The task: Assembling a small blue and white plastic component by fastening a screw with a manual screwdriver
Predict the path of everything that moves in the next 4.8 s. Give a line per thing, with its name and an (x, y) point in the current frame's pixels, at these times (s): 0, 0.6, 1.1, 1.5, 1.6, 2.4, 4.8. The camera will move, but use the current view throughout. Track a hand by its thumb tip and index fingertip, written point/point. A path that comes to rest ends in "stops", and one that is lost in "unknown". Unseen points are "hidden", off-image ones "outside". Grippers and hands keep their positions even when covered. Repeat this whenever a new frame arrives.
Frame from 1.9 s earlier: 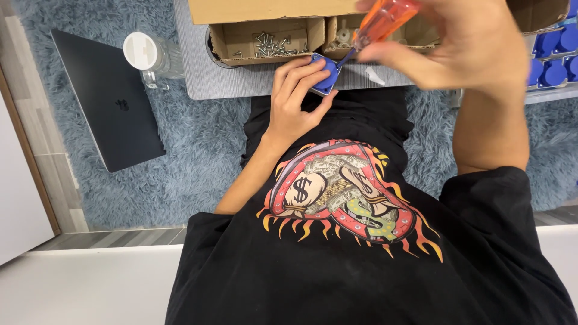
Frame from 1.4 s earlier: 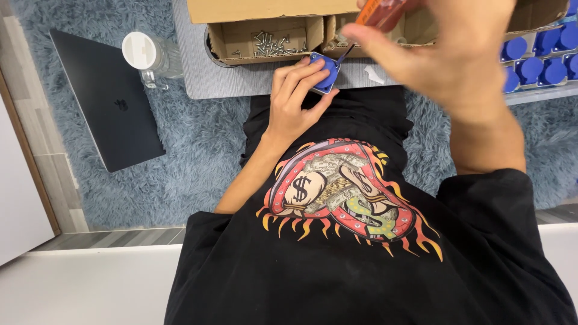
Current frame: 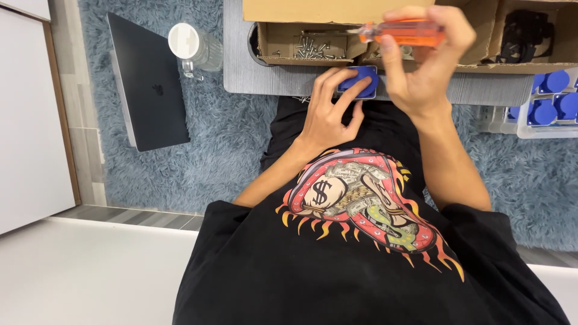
orange-handled screwdriver: (372, 33) (450, 60) (459, 88) (464, 91) (466, 91) (487, 84) hidden
blue and white plastic socket: (359, 82) (359, 86) (359, 86) (359, 86) (359, 86) (359, 86) (365, 97)
small silver screw: hidden (327, 45) (330, 86) (329, 90) (328, 91) (375, 107) hidden
left hand: (357, 97)/(367, 79) (350, 103)/(335, 79) (332, 91)/(331, 75) (331, 93)/(331, 85) (333, 94)/(332, 87) (365, 120)/(354, 87) (378, 113)/(359, 80)
right hand: (388, 35)/(428, 16) (500, 61)/(560, 48) (520, 85)/(574, 68) (526, 85)/outside (527, 85)/outside (549, 67)/(531, 45) unknown

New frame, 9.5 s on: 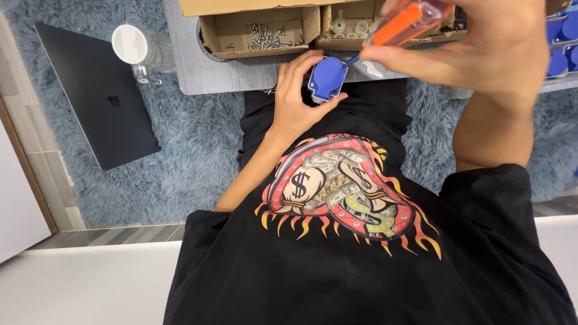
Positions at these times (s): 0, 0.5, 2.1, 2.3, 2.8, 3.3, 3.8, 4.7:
orange-handled screwdriver: (373, 43) (375, 41) (380, 39) (377, 40) (379, 38) (377, 35) (385, 30) (382, 24)
right hand: (362, 50)/(407, 20) (399, 40)/(400, 23) (335, 60)/(417, 26) (389, 47)/(396, 11) (355, 42)/outside (409, 33)/outside (397, 34)/outside (388, 34)/outside

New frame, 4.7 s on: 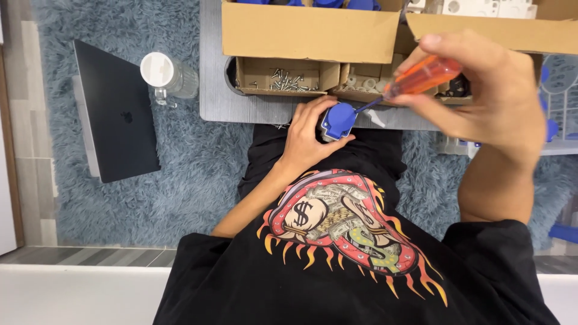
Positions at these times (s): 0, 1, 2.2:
right hand: (395, 99)/(427, 42) (384, 77)/(431, 33) (415, 94)/(417, 39)

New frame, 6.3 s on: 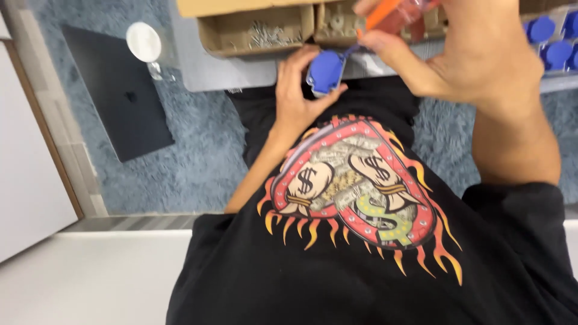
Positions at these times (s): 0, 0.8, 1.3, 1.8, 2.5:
orange-handled screwdriver: (368, 29) (347, 25) (325, 16) (334, 13) (428, 14)
left hand: (344, 87)/(315, 54) (349, 90)/(320, 52) (342, 93)/(309, 57) (344, 92)/(302, 61) (283, 42)/(269, 23)
right hand: (364, 28)/(380, 16) (378, 36)/(428, 12) (334, 28)/(342, 8) (352, 26)/(364, 4) (498, 20)/(451, 29)

